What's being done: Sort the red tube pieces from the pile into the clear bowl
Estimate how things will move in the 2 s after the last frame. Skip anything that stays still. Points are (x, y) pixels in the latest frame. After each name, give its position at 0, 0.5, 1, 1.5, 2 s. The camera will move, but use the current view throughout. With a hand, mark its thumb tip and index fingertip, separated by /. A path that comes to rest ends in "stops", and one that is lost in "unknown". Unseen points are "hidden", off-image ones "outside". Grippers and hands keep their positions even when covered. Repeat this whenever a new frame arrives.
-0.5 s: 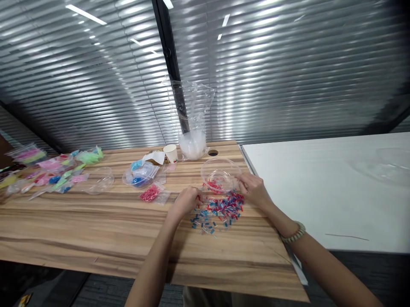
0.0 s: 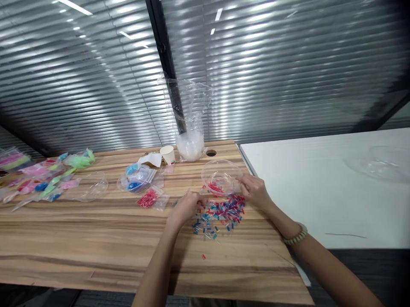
left hand: (197, 206)/(204, 209) (193, 205)/(201, 209) (195, 206)/(202, 210) (205, 203)/(207, 207) (216, 189)/(220, 185)

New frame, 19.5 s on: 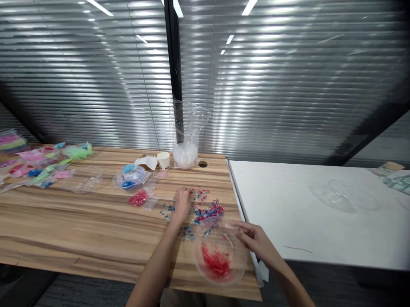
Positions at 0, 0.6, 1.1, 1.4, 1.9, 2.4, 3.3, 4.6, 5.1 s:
clear plastic bowl: (220, 253) (224, 175) (221, 177) (216, 179) (214, 182) (219, 178) (219, 175) (220, 180) (220, 180)
left hand: (190, 194)/(193, 192) (187, 198)/(191, 198) (190, 190)/(192, 192) (209, 185)/(210, 187) (202, 182)/(206, 179) (191, 187)/(192, 188) (192, 190)/(192, 190) (193, 196)/(191, 196) (193, 195)/(194, 197)
right hand: (235, 232)/(227, 226) (237, 180)/(238, 174) (235, 182)/(237, 176) (231, 185)/(232, 177) (230, 185)/(230, 177) (235, 183)/(235, 177) stops

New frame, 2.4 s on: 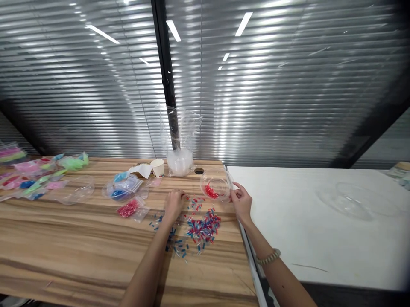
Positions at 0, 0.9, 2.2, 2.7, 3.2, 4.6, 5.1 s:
left hand: (185, 195)/(186, 197) (187, 199)/(187, 200) (187, 206)/(186, 206) (187, 204)/(189, 206) (200, 196)/(202, 200) (218, 220)/(219, 217) (212, 215)/(213, 216)

